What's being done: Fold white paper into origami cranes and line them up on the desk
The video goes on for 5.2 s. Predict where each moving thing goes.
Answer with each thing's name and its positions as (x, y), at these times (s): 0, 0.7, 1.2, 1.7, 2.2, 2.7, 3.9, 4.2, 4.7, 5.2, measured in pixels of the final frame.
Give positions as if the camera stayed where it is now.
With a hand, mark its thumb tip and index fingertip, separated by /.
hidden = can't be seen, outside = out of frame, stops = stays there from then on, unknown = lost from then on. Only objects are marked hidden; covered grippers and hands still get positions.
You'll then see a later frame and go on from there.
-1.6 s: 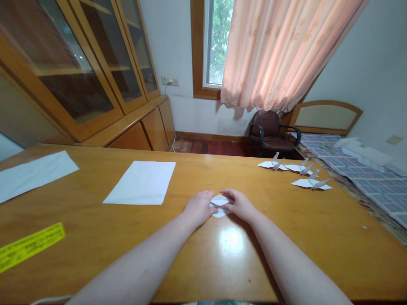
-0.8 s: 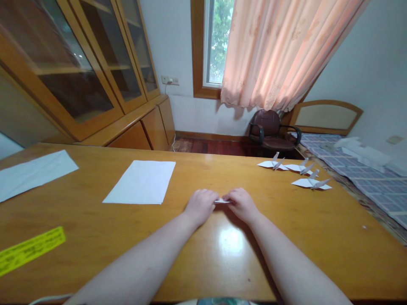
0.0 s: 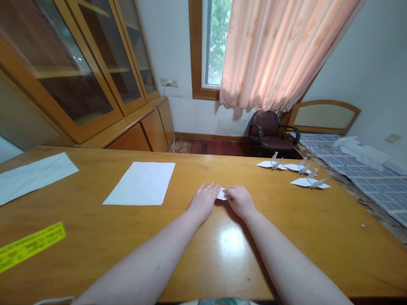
left hand: (213, 196)/(221, 188) (219, 205)/(212, 187) (215, 204)/(206, 189) (208, 198)/(213, 193) (220, 217)/(213, 201) (220, 217)/(214, 203) (215, 216)/(208, 200) (215, 216)/(208, 199) (215, 216)/(207, 200) (219, 214)/(214, 196)
right hand: (228, 196)/(224, 197) (219, 204)/(215, 191) (220, 204)/(217, 193) (223, 200)/(217, 194) (224, 199)/(217, 197) (224, 198)/(218, 197) (223, 197)/(219, 198) (222, 199)/(216, 198) stops

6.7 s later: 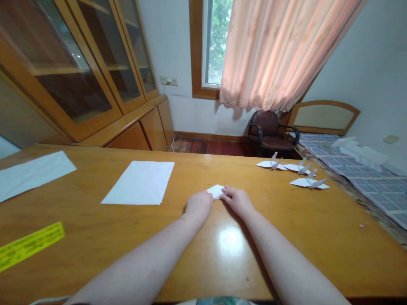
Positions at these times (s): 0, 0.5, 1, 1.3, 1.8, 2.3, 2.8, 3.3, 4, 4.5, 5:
left hand: (213, 198)/(209, 201) (211, 200)/(213, 197) (218, 212)/(218, 197) (219, 213)/(218, 197) (219, 213)/(217, 197) (218, 215)/(216, 199) (216, 212)/(210, 204) (219, 206)/(221, 196) (208, 198)/(214, 189) (218, 198)/(218, 198) (212, 193)/(212, 194)
right hand: (221, 197)/(220, 197) (222, 196)/(222, 198) (222, 195)/(222, 196) (222, 195)/(222, 195) (222, 195)/(222, 196) (226, 196)/(228, 188) (229, 195)/(226, 188) (225, 198)/(222, 193) (224, 202)/(218, 193) (222, 196)/(219, 197) (223, 195)/(223, 197)

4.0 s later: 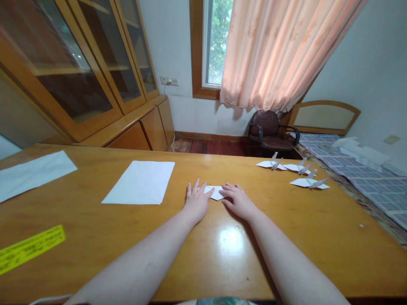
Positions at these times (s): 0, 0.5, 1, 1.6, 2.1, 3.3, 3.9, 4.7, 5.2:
left hand: (209, 198)/(214, 189) (218, 198)/(218, 198) (212, 193)/(212, 194) (211, 194)/(212, 191) (217, 203)/(217, 196) (218, 207)/(219, 195) (216, 208)/(207, 200) (208, 194)/(206, 185) (213, 197)/(215, 197)
right hand: (224, 201)/(218, 192) (222, 196)/(220, 197) (223, 195)/(223, 197) (224, 194)/(226, 196) (226, 193)/(226, 196) (224, 193)/(226, 191) (222, 197)/(215, 192) (219, 198)/(216, 193) (220, 199)/(217, 195)

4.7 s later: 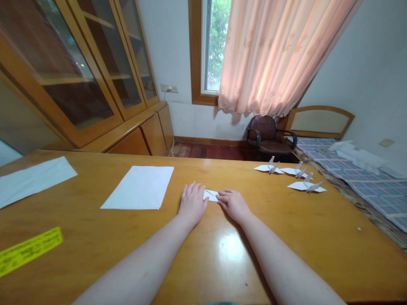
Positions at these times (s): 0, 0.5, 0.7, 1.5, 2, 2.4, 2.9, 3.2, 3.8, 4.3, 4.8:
partly folded white paper crane: (211, 196) (214, 198) (214, 199) (216, 203) (216, 204) (216, 204) (216, 205) (216, 205) (216, 205) (215, 206) (215, 196)
left hand: (206, 198)/(205, 190) (211, 201)/(214, 201) (212, 202)/(213, 203) (214, 202)/(213, 202) (213, 202)/(213, 197) (208, 200)/(208, 199) (213, 204)/(213, 200) (212, 204)/(214, 197) (215, 206)/(215, 206) (215, 203)/(213, 205) (204, 190)/(202, 186)
right hand: (218, 202)/(214, 197) (218, 203)/(215, 199) (217, 204)/(215, 201) (217, 203)/(217, 204) (219, 200)/(221, 199) (223, 199)/(225, 199) (219, 205)/(220, 202) (220, 204)/(219, 199) (219, 205)/(219, 206) (216, 205)/(215, 206) (223, 197)/(223, 203)

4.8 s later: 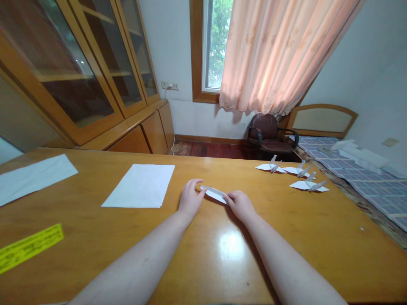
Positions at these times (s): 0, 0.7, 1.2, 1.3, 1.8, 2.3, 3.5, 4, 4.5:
partly folded white paper crane: (216, 195) (212, 190) (212, 188) (214, 187) (219, 193) (215, 205) (223, 201) (221, 206) (221, 205)
left hand: (205, 188)/(204, 185) (218, 198)/(219, 198) (216, 196)/(219, 189) (217, 195)/(220, 191) (217, 196)/(213, 190) (213, 189)/(214, 192) (212, 207)/(221, 200) (217, 206)/(221, 207) (217, 214)/(223, 200)
right hand: (225, 196)/(225, 202) (222, 198)/(219, 198) (223, 199)/(218, 195) (222, 199)/(219, 195) (219, 197)/(221, 202) (214, 210)/(217, 213) (232, 194)/(233, 192) (222, 203)/(217, 193) (223, 200)/(221, 196)

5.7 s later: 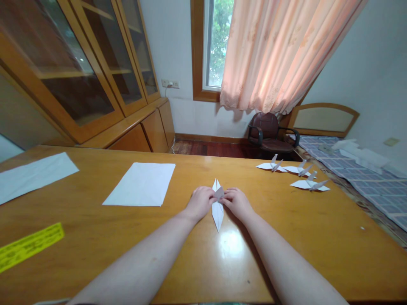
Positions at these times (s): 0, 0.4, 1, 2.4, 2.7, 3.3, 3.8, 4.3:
left hand: (216, 199)/(217, 200) (216, 198)/(213, 200) (214, 197)/(213, 191) (220, 205)/(218, 189) (220, 203)/(216, 188) (213, 198)/(216, 188) (212, 196)/(209, 186) (212, 196)/(213, 189)
right hand: (220, 199)/(218, 200) (221, 198)/(220, 200) (220, 198)/(222, 191) (220, 203)/(213, 197) (221, 202)/(215, 190) (220, 203)/(215, 195) (217, 207)/(213, 198) (218, 203)/(214, 200)

